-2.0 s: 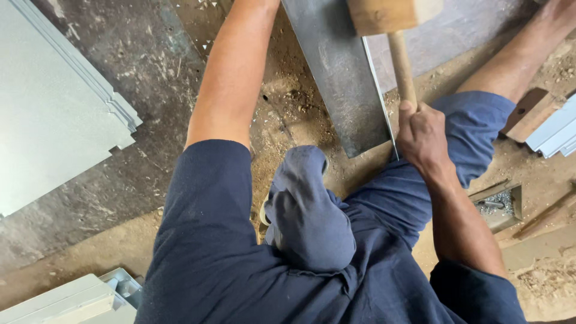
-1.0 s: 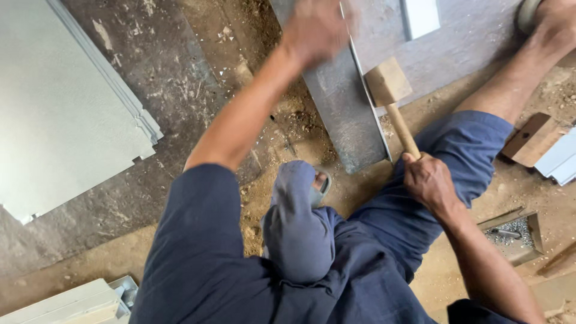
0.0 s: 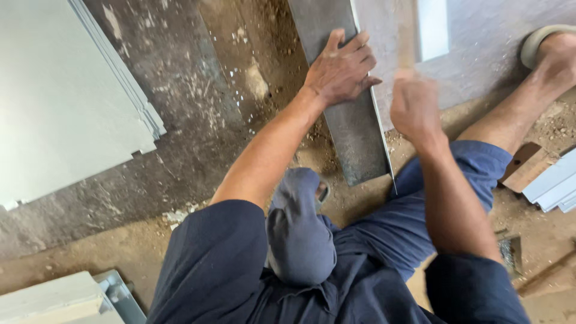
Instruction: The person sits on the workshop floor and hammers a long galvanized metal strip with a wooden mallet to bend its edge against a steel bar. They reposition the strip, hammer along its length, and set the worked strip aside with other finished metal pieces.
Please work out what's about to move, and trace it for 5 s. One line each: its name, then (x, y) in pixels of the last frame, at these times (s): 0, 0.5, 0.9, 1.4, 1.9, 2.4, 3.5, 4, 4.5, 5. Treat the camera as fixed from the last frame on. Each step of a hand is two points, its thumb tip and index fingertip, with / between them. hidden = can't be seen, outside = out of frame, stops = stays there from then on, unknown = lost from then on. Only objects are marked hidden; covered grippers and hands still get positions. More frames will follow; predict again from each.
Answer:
wooden mallet: (406, 31) outside outside outside outside outside outside outside outside (380, 39)
long galvanized metal strip: (364, 59) (359, 33) (353, 21) (348, 22) (355, 34) (359, 35) (358, 45) (344, 24) (339, 17) (352, 52)
thin metal wire rod: (392, 178) (393, 178) (392, 177) (391, 180) (394, 184) (396, 182) (392, 185) (384, 181) (378, 167) (389, 186)
left hand: (381, 81)/(369, 63) (379, 83)/(369, 65) (376, 76)/(369, 58) (362, 49)/(353, 26) (365, 46)/(356, 26) (373, 47)/(360, 26) (362, 42)/(355, 26) (347, 42)/(344, 36) (351, 94)/(363, 78) (361, 95)/(371, 81)
right hand: (406, 82)/(404, 103) (400, 55)/(399, 76) (388, 47)/(396, 70) (381, 59)/(380, 92) (390, 47)/(384, 74) (408, 33)/(398, 59) (384, 45)/(382, 42) (359, 38)/(364, 61) (365, 49)/(365, 74) (377, 81)/(377, 89)

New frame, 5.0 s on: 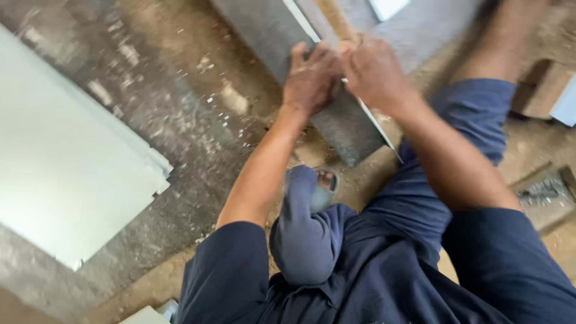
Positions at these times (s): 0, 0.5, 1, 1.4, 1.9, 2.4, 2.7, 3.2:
wooden mallet: (333, 16) outside (365, 29) (362, 41) (325, 20) outside (386, 62) (379, 72)
long galvanized metal strip: (315, 38) (318, 35) (340, 68) (343, 73) (347, 80) (309, 40) (337, 69) (338, 72)
left hand: (339, 75)/(344, 59) (351, 70)/(342, 67) (353, 70)/(344, 65) (353, 69)/(343, 65) (346, 71)/(343, 67) (356, 113)/(366, 95) (364, 107)/(364, 98) (366, 108)/(365, 100)
right hand: (345, 58)/(349, 64) (358, 32)/(366, 53) (366, 50)/(375, 73) (374, 75)/(387, 94) (371, 92)/(375, 96) (357, 84)/(366, 94) (381, 93)/(389, 109) (391, 106)/(393, 116)

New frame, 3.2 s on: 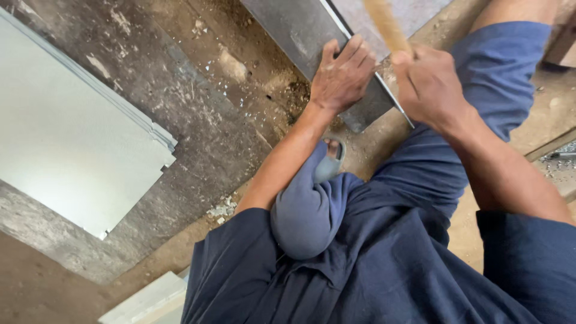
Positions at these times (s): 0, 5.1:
wooden mallet: (385, 22) (414, 85)
right hand: (399, 62)/(401, 74) (434, 135)/(437, 149)

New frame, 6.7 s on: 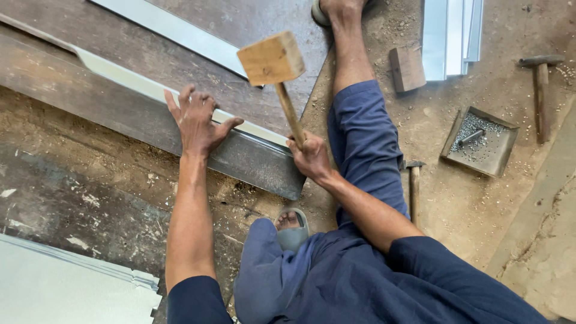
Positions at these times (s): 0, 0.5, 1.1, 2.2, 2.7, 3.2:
wooden mallet: (274, 67) (278, 101) (191, 98) (227, 110) (197, 100) (219, 110)
long galvanized metal strip: (176, 101) (196, 145) (228, 138) (245, 145) (206, 139) (205, 140)
left hand: (246, 123)/(219, 110) (251, 160)/(228, 122) (213, 138)/(150, 115) (212, 138)/(183, 133) (204, 142)/(143, 116) (201, 142)/(141, 116)
right hand: (288, 141)/(290, 141) (299, 175)/(298, 165) (202, 113)/(225, 123) (248, 123)/(269, 137) (262, 146)/(277, 151) (284, 159)/(292, 161)

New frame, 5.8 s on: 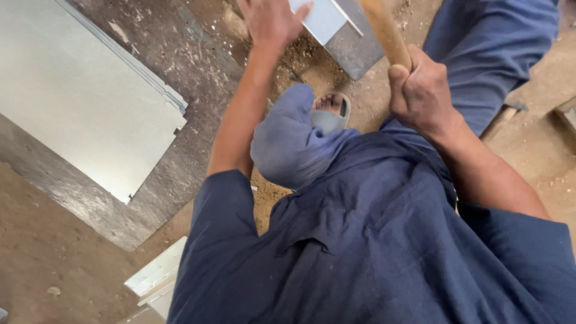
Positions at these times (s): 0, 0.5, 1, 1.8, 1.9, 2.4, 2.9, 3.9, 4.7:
wooden mallet: (383, 29) (396, 39) (383, 31) outside stops
long galvanized metal strip: hidden hidden (323, 14) outside outside outside (294, 10) outside outside
thin metal wire rod: hidden hidden (356, 23) (391, 52) (391, 52) hidden hidden (274, 40) (283, 73)
right hand: (396, 61)/(403, 69) (400, 67)/(413, 86) (404, 65)/(412, 70) (340, 32)/(354, 0) (341, 29)/outside (449, 46)/(454, 6) (441, 65)/(452, 51) outside outside

